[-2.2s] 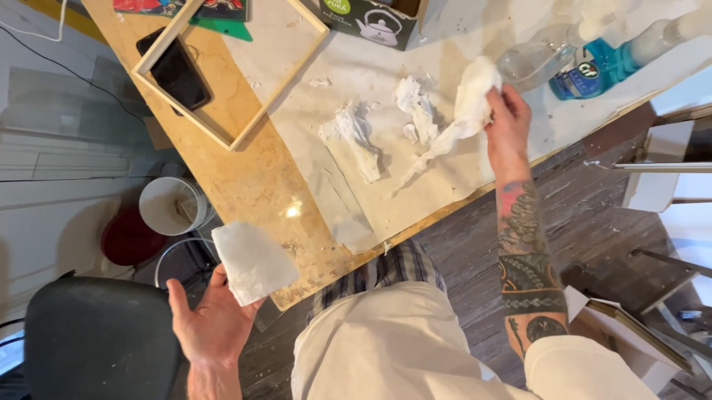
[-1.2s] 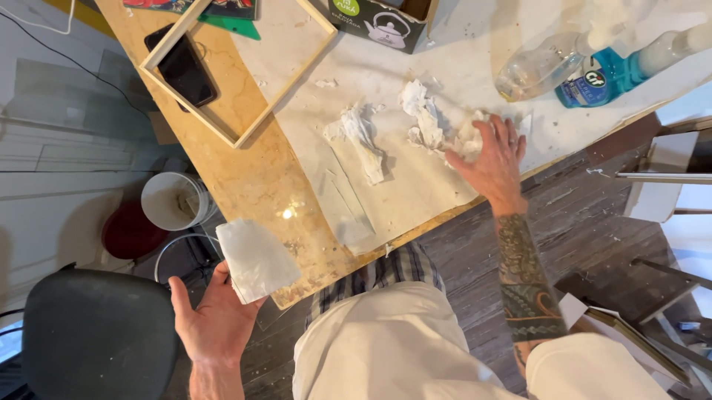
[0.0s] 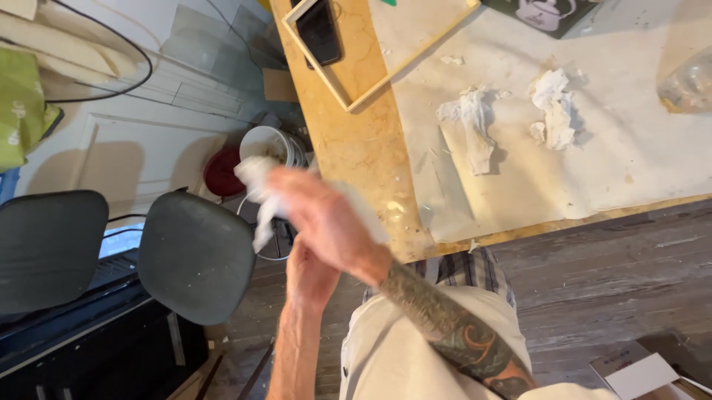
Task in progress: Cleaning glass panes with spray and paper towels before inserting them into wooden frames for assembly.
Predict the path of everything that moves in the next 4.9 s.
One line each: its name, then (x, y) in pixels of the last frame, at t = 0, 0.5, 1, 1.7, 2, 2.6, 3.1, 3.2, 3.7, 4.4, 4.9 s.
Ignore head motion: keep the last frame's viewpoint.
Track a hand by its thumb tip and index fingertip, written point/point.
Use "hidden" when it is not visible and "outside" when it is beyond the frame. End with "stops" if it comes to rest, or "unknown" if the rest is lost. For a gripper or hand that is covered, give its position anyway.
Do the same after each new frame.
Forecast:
clear glass pane: (373, 198) (390, 196) (393, 200) (394, 203) (386, 203) (388, 201) (381, 199) (384, 199) (389, 198) (386, 203) (382, 200)
folded white paper towel: (365, 217) (333, 235) (343, 223) stops
large crumpled paper towel: (259, 187) (303, 172) (353, 183) (293, 265) (448, 188) (402, 232) (444, 222) (381, 259) (421, 231) (375, 200) (376, 164)
left hand: (306, 226)/(326, 216) (299, 219)/(323, 207) (297, 219)/(330, 223) (275, 228)/(317, 222) (274, 222)/(327, 222) (271, 224)/(327, 221) (269, 224)/(325, 220) (268, 222)/(326, 219) (264, 221)/(323, 220) (263, 222)/(323, 222) (272, 224)/(321, 223)
right hand: (295, 196)/(273, 177) (323, 188)/(308, 167) (359, 205)/(352, 182) (327, 270)/(316, 252) (443, 201)/(439, 181) (402, 243)/(396, 224) (444, 230)/(441, 213) (384, 274)/(376, 249) (434, 231)/(427, 216) (393, 210)/(384, 193) (385, 176)/(375, 155)

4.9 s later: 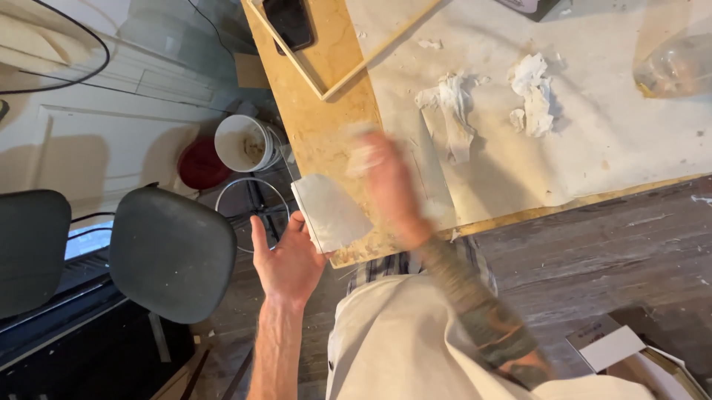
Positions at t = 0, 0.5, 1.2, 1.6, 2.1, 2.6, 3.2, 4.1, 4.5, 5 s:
clear glass pane: (365, 189) (363, 189) (372, 186) (365, 181) (363, 190) (369, 190) (390, 173) (442, 208) (412, 213) (397, 215)
folded white paper towel: (329, 213) (324, 212) (324, 210) (322, 202) (323, 210) (322, 209) (322, 195) (427, 203) (395, 209) (378, 209)
large crumpled paper towel: (358, 152) (317, 143) (303, 147) (371, 163) (410, 218) (595, 161) (620, 138) stops
clear spray bottle: (679, 67) (679, 67) (679, 67) (679, 67) (679, 67) (679, 67) (679, 67) outside outside outside
left hand: (250, 218)/(302, 215) (247, 215)/(300, 209) (250, 211)/(303, 206) (248, 214)/(298, 209) (296, 225)/(303, 214) (306, 215)/(301, 195) (319, 202)/(315, 194) (402, 213)/(423, 208) (420, 258)/(374, 217) (384, 226)/(354, 216)
right hand: (368, 164)/(357, 142) (348, 148)/(331, 129) (352, 148)/(332, 134) (388, 183)/(380, 165) (414, 219)/(404, 213) (592, 164)/(592, 146) outside outside outside outside

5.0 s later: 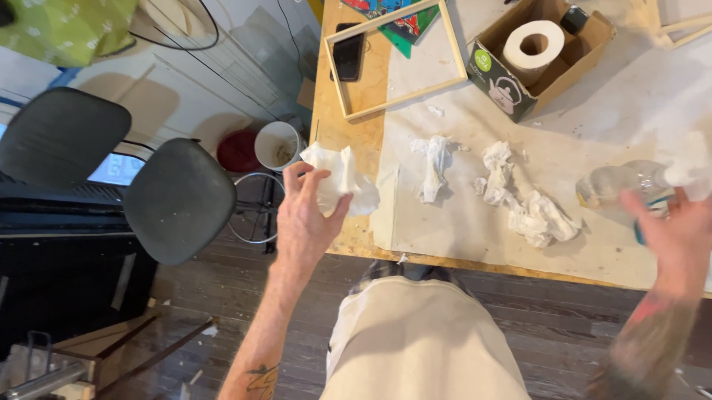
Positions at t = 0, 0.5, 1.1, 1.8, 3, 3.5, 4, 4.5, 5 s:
clear glass pane: (354, 191) (357, 186) (360, 186) (379, 191) (354, 194) (352, 193) (348, 193) (352, 188) (343, 185)
folded white paper towel: (343, 181) (344, 178) (343, 170) (329, 186) (329, 196) (329, 193) (322, 195) (323, 187) (316, 189)
clear spray bottle: (625, 183) (625, 183) (625, 183) (625, 183) (551, 188) (445, 222) (512, 260) (660, 224) (633, 156)
left hand: (342, 195)/(325, 179) (322, 179)/(328, 169) (343, 177)/(333, 159) (322, 174)/(336, 171) (308, 192)/(325, 185) (303, 192)/(320, 185) (297, 189)/(315, 187) (292, 177)/(315, 178) (273, 165)/(317, 167)
right hand: (624, 202)/(671, 169) (370, 185)/(369, 187) (344, 184)/(359, 171) (350, 233)/(351, 195) (512, 174)/(515, 176) (411, 218)/(427, 234) (477, 253)/(485, 263) (632, 198)/(626, 203) (667, 134)/(682, 130)

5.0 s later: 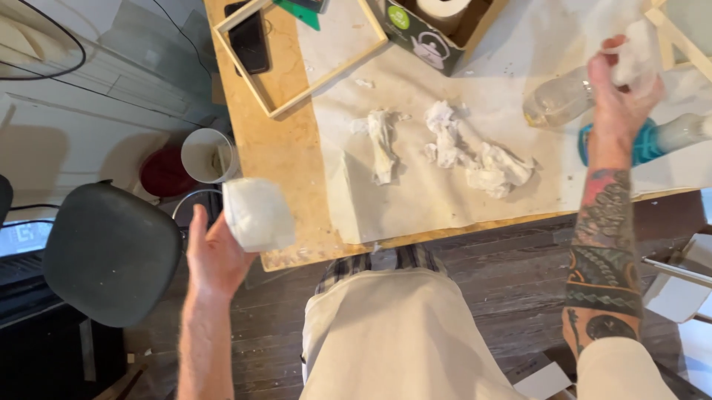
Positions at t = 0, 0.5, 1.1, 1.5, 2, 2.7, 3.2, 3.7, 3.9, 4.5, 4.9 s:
clear glass pane: (287, 200) (272, 194) (275, 202) stops
folded white paper towel: (258, 214) (245, 210) (242, 212) (238, 211) (239, 211) (238, 209) (236, 210) (236, 210) (234, 211) (236, 210) (244, 212)
narrow crumpled paper towel: (380, 144) (368, 128) (344, 149) (250, 152) (346, 173) (344, 197) (328, 206) (172, 260) (345, 196) (338, 152) (57, 166)
clear spray bottle: (576, 93) (465, 95) stops
left hand: (195, 208)/(251, 188) (181, 198)/(236, 187) (173, 203)/(231, 192) (167, 200)/(233, 188) (160, 201)/(230, 188) (157, 200)/(229, 187) (157, 202)/(228, 191) (154, 206)/(227, 194) (152, 202)/(227, 190) (156, 201)/(228, 189) (164, 203)/(236, 192)
right hand: (598, 55)/(611, 47) (368, 152)/(381, 110) (347, 157)/(349, 144) (255, 163)/(250, 150) (347, 177)/(351, 167) (341, 207)/(343, 199) (329, 221)/(331, 216) (209, 276)/(201, 265) (347, 204)/(349, 193) (344, 159)/(346, 147) (96, 195)/(84, 181)

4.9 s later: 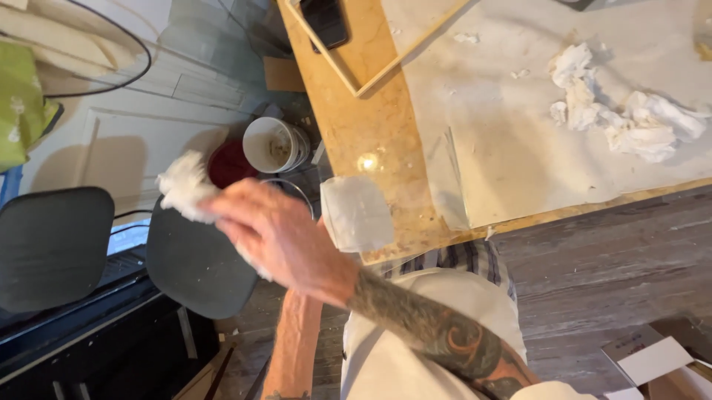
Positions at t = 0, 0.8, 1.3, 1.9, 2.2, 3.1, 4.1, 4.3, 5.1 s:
folded white paper towel: (357, 213) (348, 213) (351, 212) (347, 210) (346, 210) (336, 212) (342, 203) (343, 203) (347, 213)
large crumpled paper towel: (653, 127) (664, 130) (445, 130) (428, 145) (354, 143) (318, 151) (355, 129) (417, 136) (384, 185)
narrow crumpled paper towel: (194, 194) (484, 86) stops
left hand: (279, 213)/(343, 192) (277, 212)/(334, 189) (269, 211)/(334, 188) (272, 211)/(331, 190) (270, 208)/(332, 186) (271, 208)/(331, 187) (270, 204)/(330, 182) (266, 202)/(326, 181) (264, 212)/(331, 186)
right hand: (228, 219)/(216, 205) (664, 138)/(680, 114) (439, 143)/(437, 127) (408, 152)/(406, 133) (363, 164)/(356, 146) (346, 169)/(334, 159) (375, 153)/(369, 136) (406, 156)/(395, 138) (397, 208)/(393, 187)

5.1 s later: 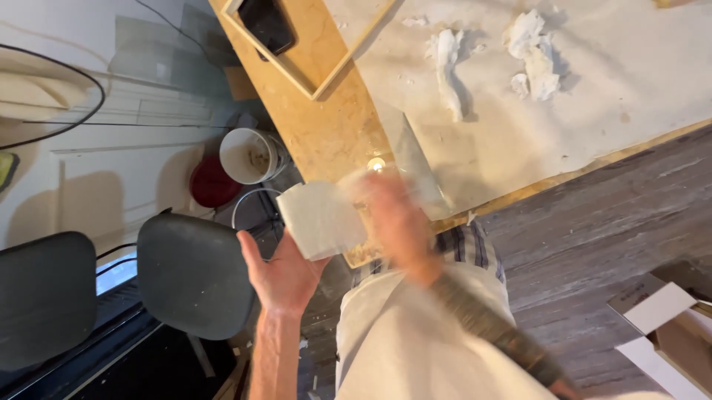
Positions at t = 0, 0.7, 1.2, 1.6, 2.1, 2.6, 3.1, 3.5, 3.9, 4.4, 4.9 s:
clear glass pane: (362, 194) (359, 193) (353, 198) (348, 200) (351, 205) (347, 205) (348, 202) stops
folded white paper towel: (322, 220) (314, 216) (303, 234) (304, 232) (312, 229) (306, 230) (308, 227) (308, 225) (306, 225) (302, 225) (302, 229)
large crumpled paper towel: (356, 186) (356, 212) (328, 246) (382, 230) (354, 199) (377, 228) (360, 222) (370, 226) (334, 279) (414, 206) (424, 194)
left hand: (233, 234)/(303, 194) (232, 232)/(302, 195) (273, 237)/(291, 216) (280, 242)/(285, 215) (291, 235)/(298, 214) (288, 236)/(295, 215) (290, 234)/(296, 213) (289, 236)/(292, 216) (285, 238)/(289, 217) stops
right hand: (375, 205)/(367, 185) (391, 221)/(377, 204) (361, 243)/(343, 236) (387, 241)/(376, 237) (363, 228)/(355, 223) (376, 259)/(369, 263) (361, 245)/(358, 248) (367, 242)/(372, 250) (351, 266)/(341, 262) (415, 222)/(410, 210) (428, 190)/(422, 182)

